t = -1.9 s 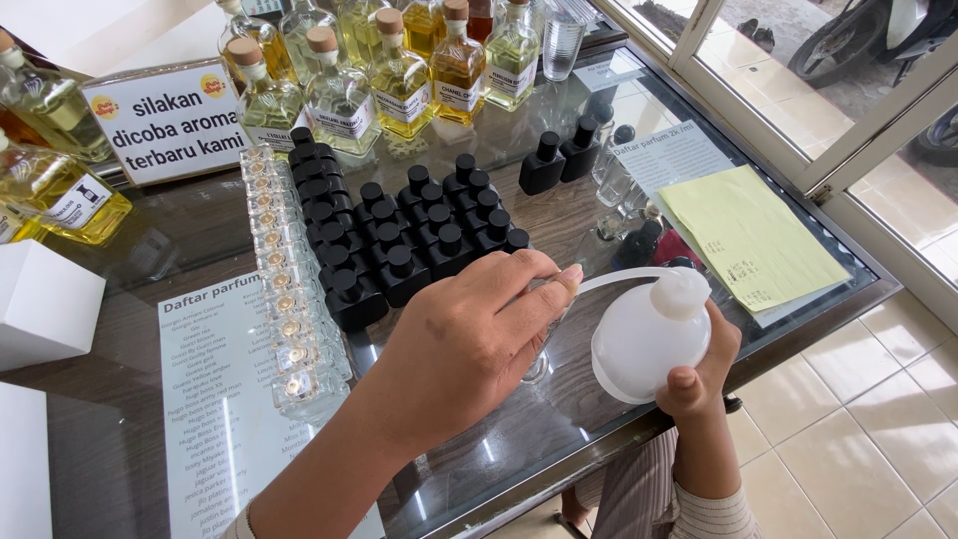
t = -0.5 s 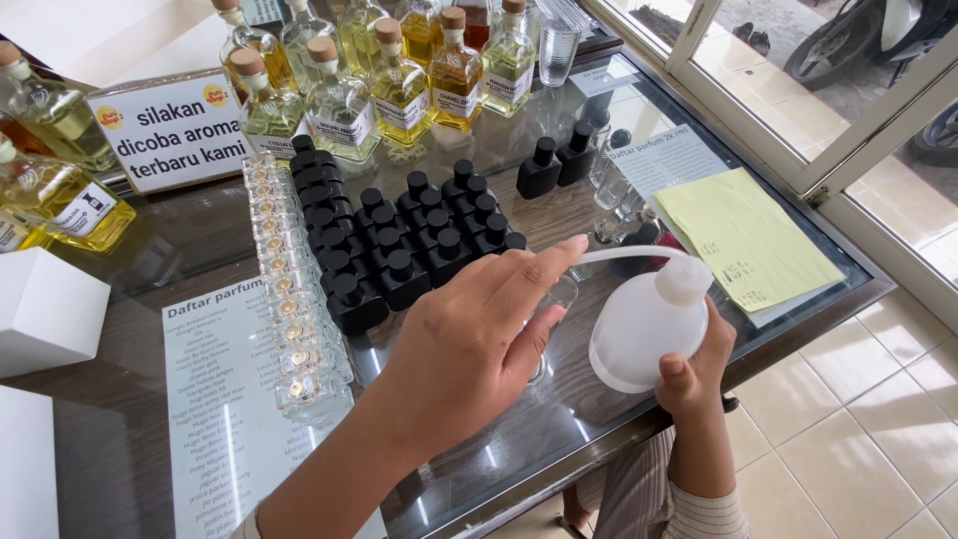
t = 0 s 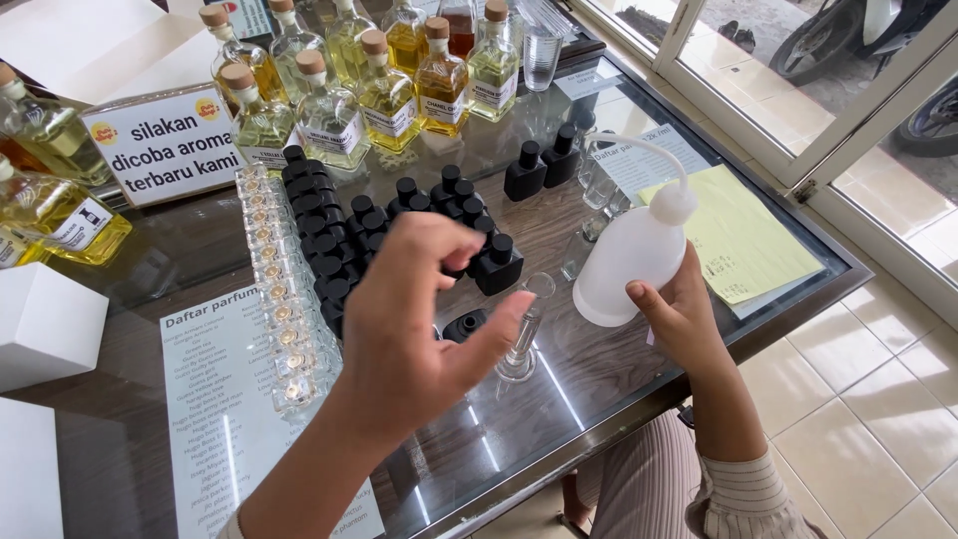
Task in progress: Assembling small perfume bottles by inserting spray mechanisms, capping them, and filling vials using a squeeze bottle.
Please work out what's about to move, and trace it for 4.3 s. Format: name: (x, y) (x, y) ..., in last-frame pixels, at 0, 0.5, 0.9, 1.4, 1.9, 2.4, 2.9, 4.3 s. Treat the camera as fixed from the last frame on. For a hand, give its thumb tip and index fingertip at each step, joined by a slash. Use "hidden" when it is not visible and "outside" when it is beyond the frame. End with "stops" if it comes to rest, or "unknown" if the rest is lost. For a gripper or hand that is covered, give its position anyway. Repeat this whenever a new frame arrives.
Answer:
glass measuring cylinder: (525, 328) (525, 328) (525, 328) (531, 314) (550, 282) (531, 284) (521, 294) (517, 297)
uncapped black perfume bottle: (465, 326) (465, 326) (465, 326) (473, 335) (471, 345) (470, 356) stops
left hand: (514, 292)/(469, 267) (324, 337)/(330, 356) (443, 298)/(420, 267) (487, 356)/(470, 292) (480, 364)/(462, 305) (481, 379)/(449, 302) (486, 380)/(470, 314) (476, 376)/(491, 340)
right hand: (632, 285)/(650, 225) (762, 260)/(748, 218) (528, 357)/(570, 295) (522, 337)/(538, 313) (530, 295)/(537, 267) (539, 305)/(528, 273) (536, 305)/(519, 289) (528, 313)/(511, 293)

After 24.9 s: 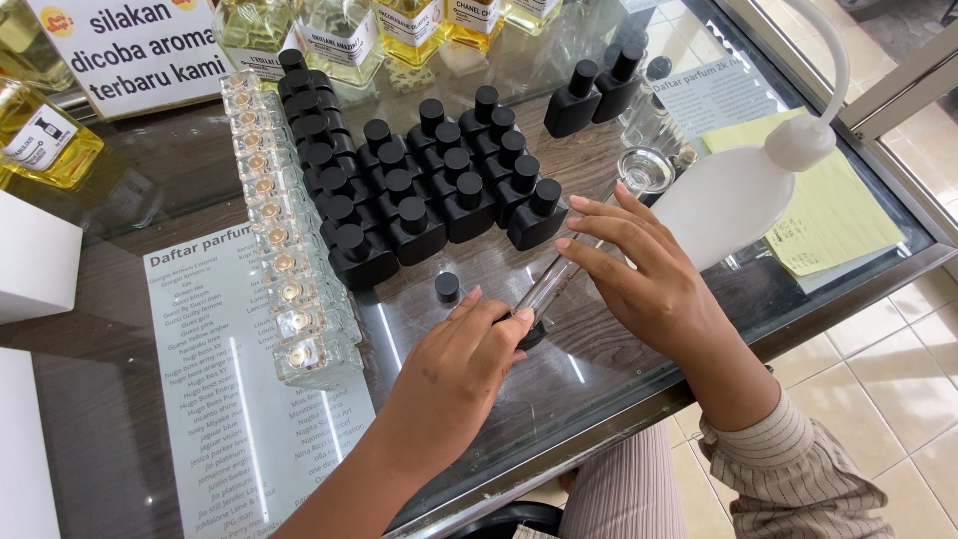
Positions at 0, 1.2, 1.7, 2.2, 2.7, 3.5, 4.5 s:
glass measuring cylinder: (578, 249) (580, 247) (580, 244) (581, 244) (579, 245) (601, 248) (614, 222)
left hand: (512, 346)/(526, 323) (513, 347)/(524, 326) (512, 346)/(523, 327) (509, 345)/(523, 327) (513, 348)/(523, 326) (518, 349)/(522, 299) (515, 345)/(496, 287)
right hand: (587, 255)/(561, 248) (589, 251)/(563, 247) (590, 254)/(562, 247) (590, 256)/(563, 246) (589, 254)/(562, 247) (593, 245)/(609, 219) (590, 243)/(640, 198)

